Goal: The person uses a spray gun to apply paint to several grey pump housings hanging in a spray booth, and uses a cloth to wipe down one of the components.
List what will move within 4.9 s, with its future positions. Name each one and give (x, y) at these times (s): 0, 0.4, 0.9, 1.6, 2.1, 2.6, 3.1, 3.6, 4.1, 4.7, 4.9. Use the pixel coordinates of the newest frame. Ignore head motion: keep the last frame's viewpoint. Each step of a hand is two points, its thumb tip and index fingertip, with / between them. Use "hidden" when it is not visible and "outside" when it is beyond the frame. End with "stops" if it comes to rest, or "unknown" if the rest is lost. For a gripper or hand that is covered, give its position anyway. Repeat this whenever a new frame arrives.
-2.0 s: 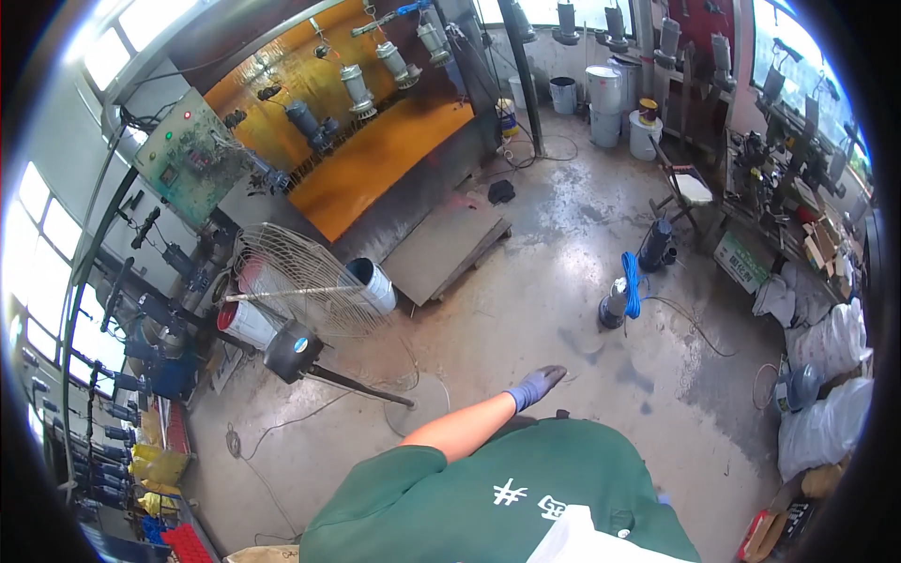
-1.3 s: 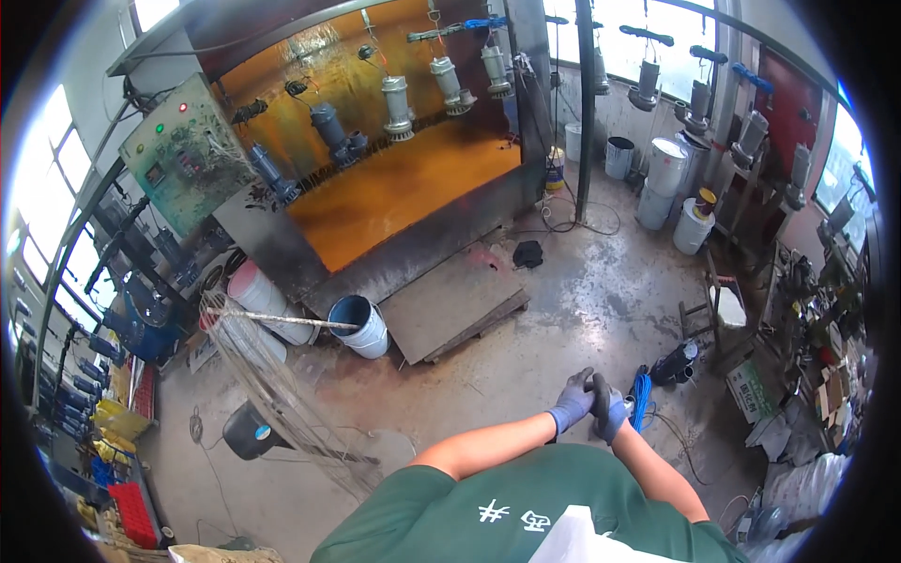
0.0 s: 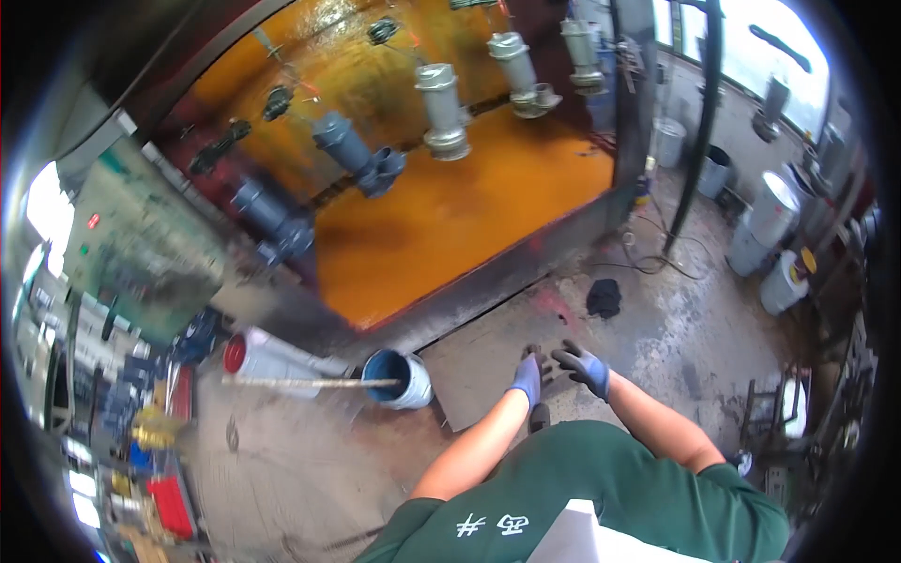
left hand: (532, 348)/(541, 354) (551, 285)/(533, 281) (542, 267)/(544, 265) (556, 282)/(556, 287) (559, 288)/(555, 287) (564, 302)/(563, 305) (571, 283)/(570, 278) (575, 297)/(574, 286) (587, 299)/(585, 292) (550, 286)/(552, 279) (514, 261)/(510, 275)
right hand: (550, 357)/(547, 353) (541, 313)/(549, 337) (525, 299)/(536, 321) (562, 240)/(555, 235) (576, 251)/(566, 247) (565, 223)/(570, 219) (545, 301)/(547, 289) (549, 318)/(546, 304) (557, 326)/(551, 311) (538, 311)/(527, 299) (525, 297)/(515, 288)

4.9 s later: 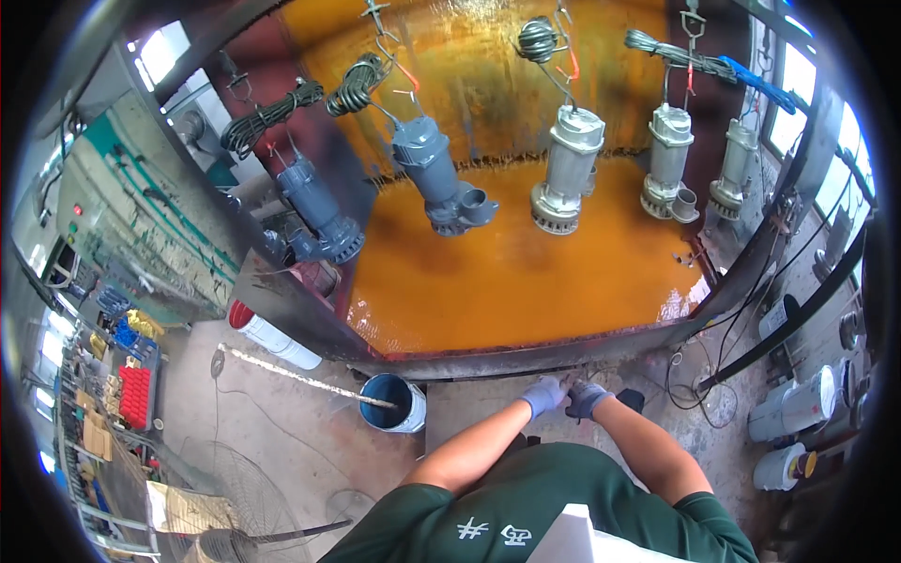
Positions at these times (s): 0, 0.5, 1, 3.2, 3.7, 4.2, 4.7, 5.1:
blue-grey pump with coiled cable: (434, 173) (434, 173) (420, 167) (427, 175) (427, 175) (430, 173) (429, 178) (455, 176)
metal spray gun with hoses: (786, 210) hidden hidden hidden (740, 285) (643, 361) (619, 373) (614, 352)
left hand: (579, 382)/(567, 388) (578, 339)/(567, 338) (354, 110)/(348, 89) (442, 435)/(426, 426) (420, 382)/(411, 365) (361, 90)/(358, 78) (369, 60)/(367, 63) (379, 64)/(377, 67)
right hand: (567, 411)/(564, 392) (553, 366)/(553, 356) (656, 447)/(649, 464) unknown

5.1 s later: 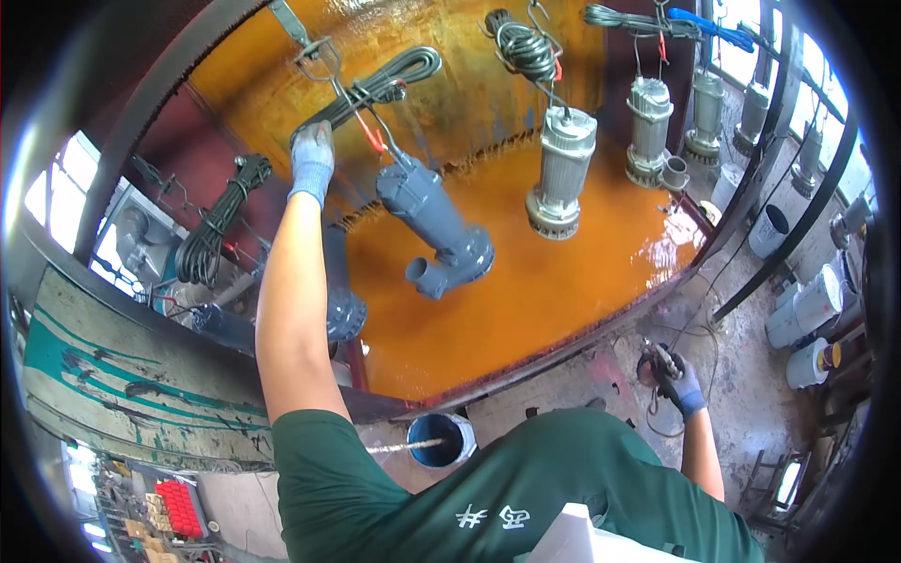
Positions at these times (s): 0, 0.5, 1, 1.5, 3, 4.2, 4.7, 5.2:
blue-grey pump with coiled cable: (429, 220) (426, 224) (413, 222) stops
metal spray gun with hoses: (660, 362) (613, 316) (470, 191) (464, 197) (462, 201) (490, 221) (487, 214) (479, 203)
left hand: (318, 128)/(314, 130) (334, 124)/(331, 119) (323, 124)/(318, 125) (326, 120)/(316, 124) (323, 121)/(309, 123) (304, 133)/(303, 135) stops
right hand: (654, 370)/(656, 360) (615, 327)/(619, 322) (472, 206)/(481, 211) (463, 209)/(475, 213) (458, 213)/(474, 220) (488, 230)/(499, 241) (483, 221)/(491, 231) (477, 213)/(489, 229)

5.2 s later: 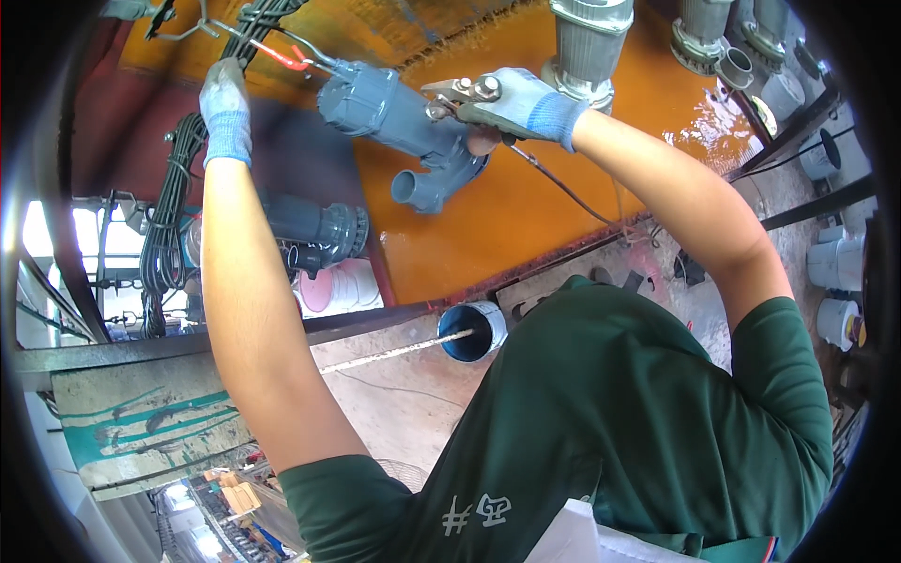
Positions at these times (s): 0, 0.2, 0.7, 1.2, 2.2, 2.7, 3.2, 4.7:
metal spray gun with hoses: (466, 100) (466, 122) (493, 155) (747, 251) hidden hidden hidden hidden
dark cloth rag: (688, 267) (688, 267) (688, 267) (688, 267) (688, 267) (688, 267) (688, 267) (667, 227)
left hand: (235, 66)/(236, 63) (231, 63)/(231, 61) (237, 57)/(233, 62) (234, 83)/(201, 72) (583, 369)/(581, 369) (612, 348)/(608, 347) (635, 340)/(636, 335) (663, 251)/(662, 246)
right hand: (464, 116)/(485, 132) (466, 135)/(484, 143) (497, 165)/(518, 167) (736, 253)/(739, 247) unknown

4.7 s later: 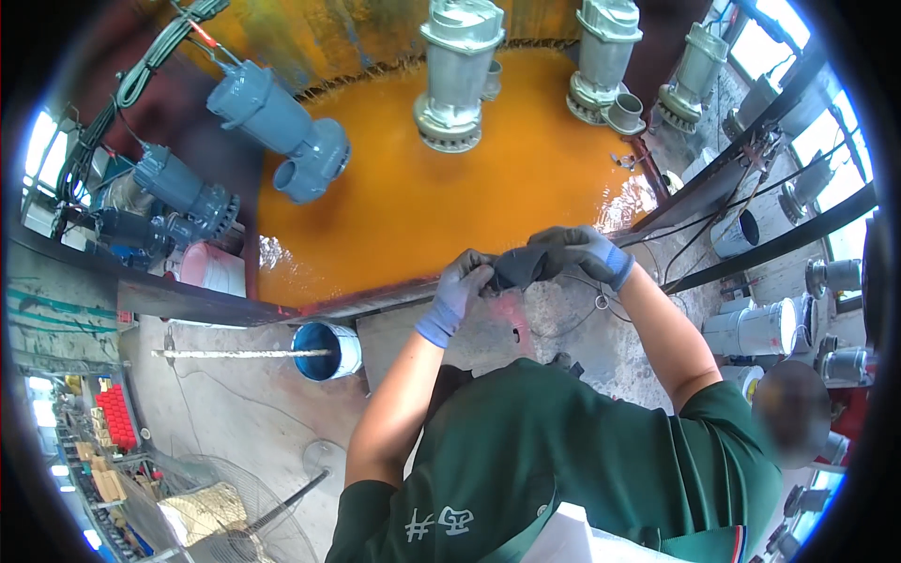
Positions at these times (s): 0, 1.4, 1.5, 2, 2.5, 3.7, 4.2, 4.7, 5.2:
dark cloth rag: (521, 266) (472, 234) (457, 231) (418, 231) (423, 221) (410, 230) (413, 216) (412, 203) (379, 205)
left hand: (490, 272)/(491, 268) (437, 206)/(443, 214) (436, 214)/(438, 222) (370, 213)/(366, 208) (362, 175)/(370, 178) (369, 223)/(361, 197) (382, 234)/(382, 202) (377, 227)/(374, 218) (337, 206)/(323, 183)
right hand: (554, 260)/(539, 245) (489, 191)/(455, 194) (468, 179)/(444, 178) (411, 169)/(388, 174) (376, 196)/(374, 188) (396, 179)/(391, 170) (394, 178)/(381, 166) (366, 153)/(358, 146) (327, 157)/(317, 161)

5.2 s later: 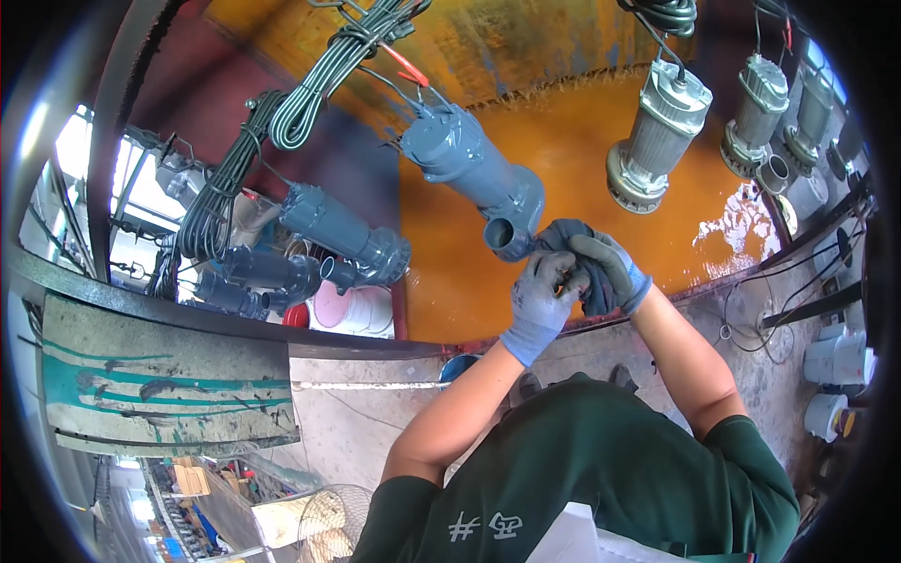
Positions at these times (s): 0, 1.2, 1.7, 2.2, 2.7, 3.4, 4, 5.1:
blue-grey pump with coiled cable: (472, 166) (479, 158) (481, 153) (481, 154) (482, 145) (474, 154) (474, 163) (458, 156)
dark cloth rag: (579, 262) (508, 218) (510, 225) (505, 215) (509, 201) (516, 193) (523, 214) (496, 198)
left hand: (582, 284)/(571, 261) (383, 42)/(378, 35) (385, 37)/(381, 33) (387, 37)/(378, 33) (378, 38)/(377, 38) (375, 34)/(369, 28) stops
right hand: (577, 236)/(559, 235) (492, 182)/(494, 189) (498, 196)/(491, 201) (491, 176)/(486, 187) (489, 168)/(468, 177) (513, 159)/(501, 169) (506, 248)/(523, 237) (501, 169)/(492, 175)

